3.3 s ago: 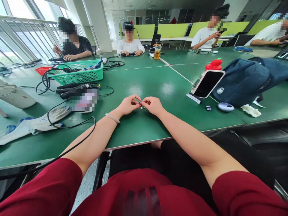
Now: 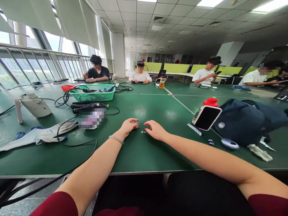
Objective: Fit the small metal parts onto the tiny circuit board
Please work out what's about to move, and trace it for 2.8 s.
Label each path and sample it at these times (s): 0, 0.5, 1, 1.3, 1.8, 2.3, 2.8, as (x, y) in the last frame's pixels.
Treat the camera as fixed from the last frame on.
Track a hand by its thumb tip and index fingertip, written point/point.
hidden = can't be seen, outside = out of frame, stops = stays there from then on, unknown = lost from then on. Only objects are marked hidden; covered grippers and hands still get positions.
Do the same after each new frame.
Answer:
tiny circuit board: (135, 122) (138, 124) (135, 124) (137, 125) (142, 127) (140, 127) (134, 122)
left hand: (139, 124)/(138, 121) (139, 126)/(141, 122) (137, 125)/(138, 123) (139, 127)/(139, 125) (143, 131)/(140, 127) (144, 132)/(142, 126) (139, 124)/(137, 121)
right hand: (146, 129)/(144, 126) (147, 133)/(143, 127) (142, 131)/(141, 129) (144, 131)/(143, 132) (142, 127)/(143, 128) (141, 128)/(142, 129) (143, 128)/(140, 126)

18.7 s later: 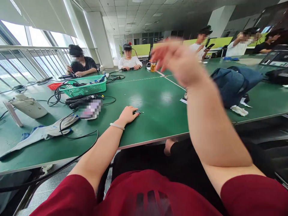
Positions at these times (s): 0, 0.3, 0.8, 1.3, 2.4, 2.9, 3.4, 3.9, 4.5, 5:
tiny circuit board: (137, 112) (136, 112) (136, 111) (136, 109) (136, 109) (135, 108) (135, 107) (134, 108) (132, 110) (135, 110)
left hand: (138, 114)/(138, 110) (136, 113)/(138, 112) (134, 110)/(138, 111) (135, 111)/(137, 110) (137, 114)/(136, 107) (137, 111)/(133, 105) (136, 108)/(132, 105) (135, 107)/(131, 107) (134, 111)/(133, 107) (136, 114)/(135, 108)

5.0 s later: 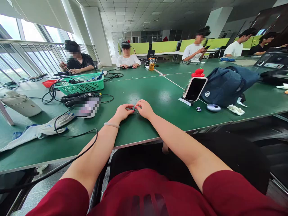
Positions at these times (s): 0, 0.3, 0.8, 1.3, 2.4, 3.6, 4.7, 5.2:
right hand: (135, 106)/(135, 108) (134, 108)/(134, 109) (137, 107)/(135, 109) (137, 111)/(137, 112) (135, 108)/(134, 110) (135, 109)/(135, 111) (141, 110)/(141, 111) (139, 111)/(139, 112)

